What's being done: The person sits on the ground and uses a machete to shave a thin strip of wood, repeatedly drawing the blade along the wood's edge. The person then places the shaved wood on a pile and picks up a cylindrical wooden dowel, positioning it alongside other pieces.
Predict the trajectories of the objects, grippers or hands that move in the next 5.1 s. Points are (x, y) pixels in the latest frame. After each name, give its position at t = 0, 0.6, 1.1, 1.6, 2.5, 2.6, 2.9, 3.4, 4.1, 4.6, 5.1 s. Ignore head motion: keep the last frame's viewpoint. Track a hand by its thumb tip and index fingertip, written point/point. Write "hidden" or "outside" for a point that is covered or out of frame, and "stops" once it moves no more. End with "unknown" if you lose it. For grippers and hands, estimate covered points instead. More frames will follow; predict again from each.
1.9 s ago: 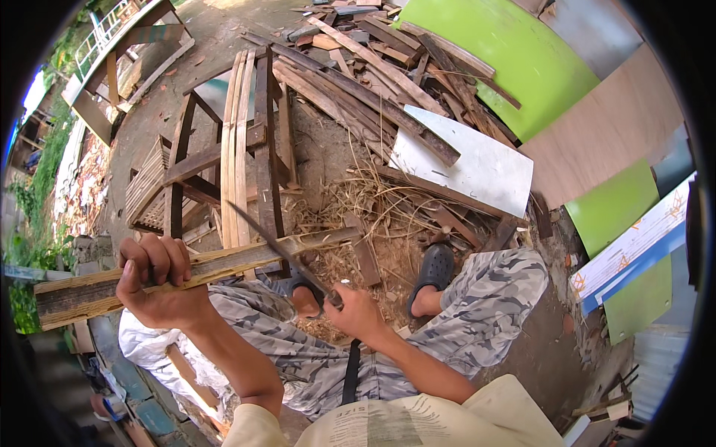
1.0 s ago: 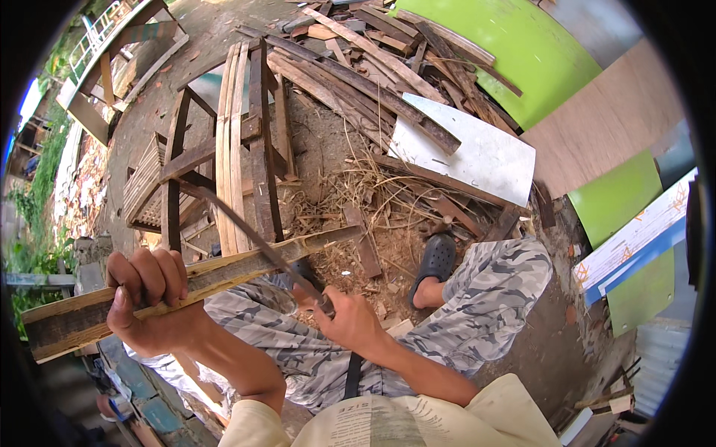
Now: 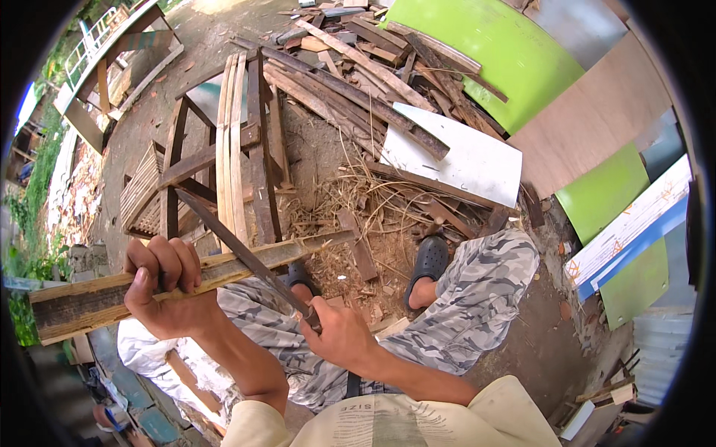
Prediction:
long weathered wood strip: (224, 268) (211, 267) (224, 267) (220, 271) (243, 265) (246, 264) (255, 250) (261, 259) (256, 262) (262, 260) (260, 251)
machete: (253, 263) (292, 250) (267, 263) (298, 256) (315, 254) (318, 254) (312, 251) (275, 256) (287, 255) (338, 244) (339, 250)
left hand: (139, 274)/(154, 282) (143, 263)/(158, 273) (143, 273)/(159, 282) (140, 278)/(154, 284) (154, 266)/(184, 272) (147, 277)/(188, 269) (134, 268)/(195, 253) (143, 284)/(201, 269) (141, 280)/(199, 273) (146, 287)/(200, 274) (130, 267)/(182, 259)
right hand: (304, 320)/(317, 314) (327, 302)/(339, 300) (320, 313)/(331, 309) (327, 307)/(337, 304) (342, 308)/(353, 306) (344, 307)/(355, 304) (339, 305)/(351, 304) (332, 309)/(341, 304) (335, 303)/(346, 298) (356, 293)/(366, 294) (359, 296)/(369, 295)

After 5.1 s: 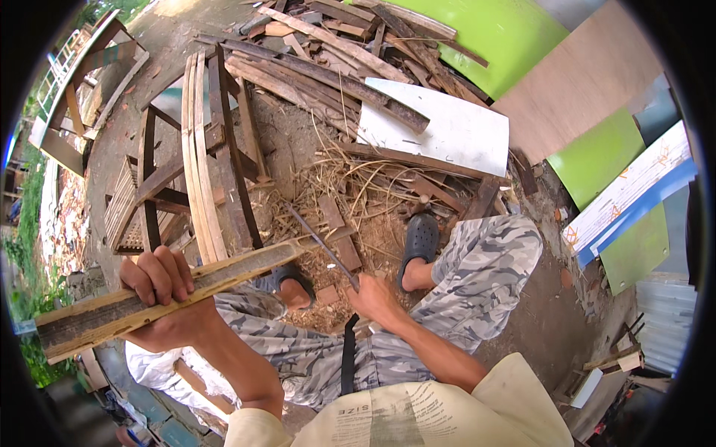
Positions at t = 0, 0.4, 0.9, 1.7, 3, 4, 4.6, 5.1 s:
long weathered wood strip: (222, 275) (227, 263) (227, 251) (231, 243) (205, 294) (195, 293) (206, 286) (207, 277)
machete: (322, 244) (328, 240) (335, 237) (375, 244) (263, 264) (291, 253) (305, 248) (306, 248)
left hand: (98, 318)/(145, 297) (92, 300)/(138, 289) (96, 279)/(134, 280) (88, 260)/(128, 260) (81, 358)/(114, 346) (88, 355)/(115, 341) (79, 347)/(111, 335) (75, 325)/(107, 322)
right hand: (349, 290)/(359, 287) (353, 285)/(361, 285) (359, 273)/(367, 271) (382, 272)/(389, 269) (312, 304)/(322, 300) (320, 292)/(331, 291) (333, 284)/(343, 286) (338, 281)/(347, 282)

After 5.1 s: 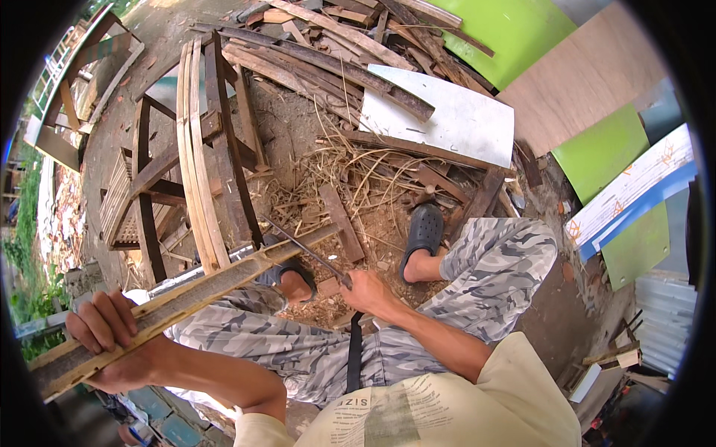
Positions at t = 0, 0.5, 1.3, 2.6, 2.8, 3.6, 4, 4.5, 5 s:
long weathered wood strip: (204, 294) (208, 286) (202, 283) (203, 280) stops
machete: (308, 250) (273, 265) (274, 259) (305, 246) (357, 239) (342, 246) (325, 244) (367, 238) (370, 235)
left hand: (66, 356)/(99, 350) (62, 350)/(98, 348) (61, 340)/(95, 333) (67, 336)/(98, 335) (65, 339)/(98, 336) (64, 343)/(100, 336) (63, 333)/(96, 324) (69, 332)/(99, 328) (69, 332)/(99, 328)
right hand: (342, 285)/(351, 285) (330, 293)/(342, 293) (330, 295)/(338, 289) (353, 273)/(355, 264) (370, 265)/(377, 259) (363, 263)/(367, 261) (365, 267)/(369, 263) (381, 265)/(388, 261) (377, 261)/(385, 259)

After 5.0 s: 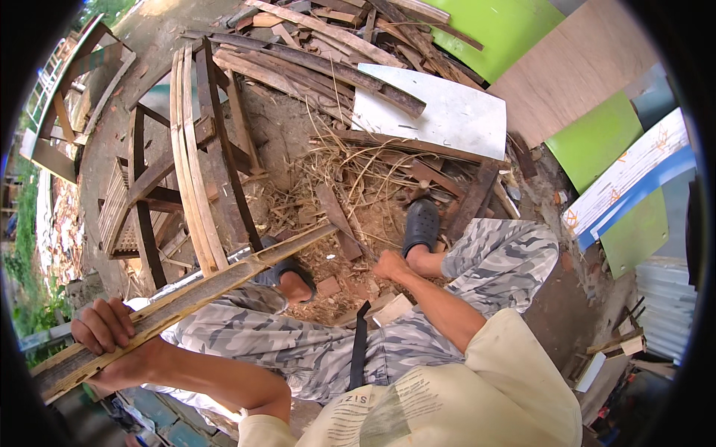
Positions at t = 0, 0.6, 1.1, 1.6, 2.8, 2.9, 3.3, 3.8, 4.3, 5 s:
long weathered wood strip: (198, 295) (201, 306) (200, 310) (199, 311) (193, 307) (191, 303) (196, 298) (193, 294) stops
machete: (360, 240) (267, 270) (228, 308) (244, 288) (276, 262) (276, 261) (254, 284) (256, 277) (307, 250) (290, 251)
left hand: (70, 357)/(99, 352) (79, 384)/(111, 368) (85, 391)/(115, 371) (108, 408)/(121, 375) (78, 385)/(107, 363) (76, 382)/(106, 360) (75, 378)/(105, 358) (65, 362)/(99, 346) (66, 360)/(99, 344) (67, 354)/(97, 341)
right hand: (369, 267)/(377, 263) (320, 310)/(324, 300) (316, 341)/(323, 325) (317, 325)/(323, 313) (321, 301)/(325, 294) (322, 302)/(326, 295) (319, 328)/(326, 312) (321, 308)/(327, 298) (336, 288)/(345, 284) (335, 284)/(343, 282)

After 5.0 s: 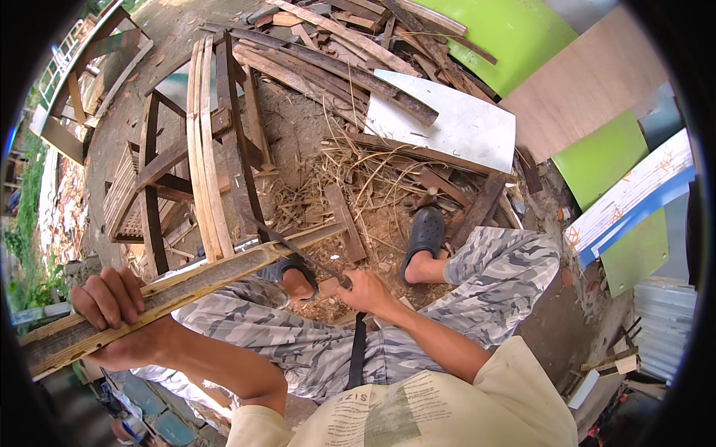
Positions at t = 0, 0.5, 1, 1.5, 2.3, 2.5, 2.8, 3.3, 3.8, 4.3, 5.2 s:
long weathered wood strip: (204, 283) (216, 281) (213, 273) (209, 275) (200, 270) (201, 267) (204, 264) (207, 267) (209, 269) (206, 266) (189, 276)
machete: (299, 250) (324, 244) (319, 238) (303, 252) (312, 245) (351, 240) (362, 242) (364, 240) (329, 244) (357, 241) (378, 216)
left hand: (65, 333)/(100, 323) (68, 344)/(104, 335) (62, 332)/(98, 324) (63, 322)/(96, 319) (61, 306)/(92, 307) (61, 303)/(93, 302) (59, 305)/(94, 302) (59, 313)/(97, 303) (62, 324)/(98, 313) (57, 314)/(94, 308) (71, 363)/(96, 349)
right hand: (342, 286)/(349, 285) (346, 282)/(356, 287) (349, 276)/(356, 276) (345, 277)/(353, 274) (356, 270)/(362, 264) (367, 265)/(374, 263) (369, 267)/(376, 265) (379, 267)/(385, 265) (351, 272)/(358, 271) (371, 268)/(376, 267) (380, 237)/(388, 241)

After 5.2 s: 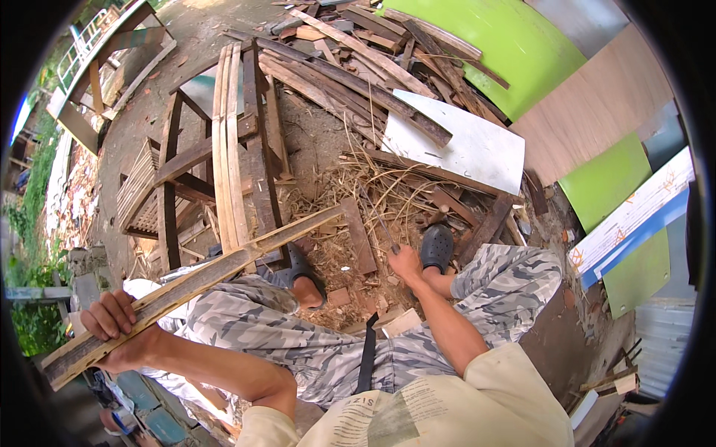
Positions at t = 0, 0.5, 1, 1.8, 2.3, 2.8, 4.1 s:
long weathered wood strip: (210, 274) (197, 278) (210, 271) (223, 270) (230, 270) (230, 267) (237, 261)
machete: (388, 232) (333, 300) (282, 252) (249, 252) (303, 255) (300, 238) (255, 242)
left hand: (75, 348)/(105, 337) (85, 322)/(122, 305) (84, 319)/(129, 298) (78, 318)/(128, 300) (81, 326)/(136, 304) stops
right hand: (389, 253)/(396, 257) (338, 296)/(352, 295) (323, 307)/(335, 305) (309, 299)/(317, 292) (315, 291)/(325, 289) (333, 283)/(344, 285) (311, 289)/(320, 288)

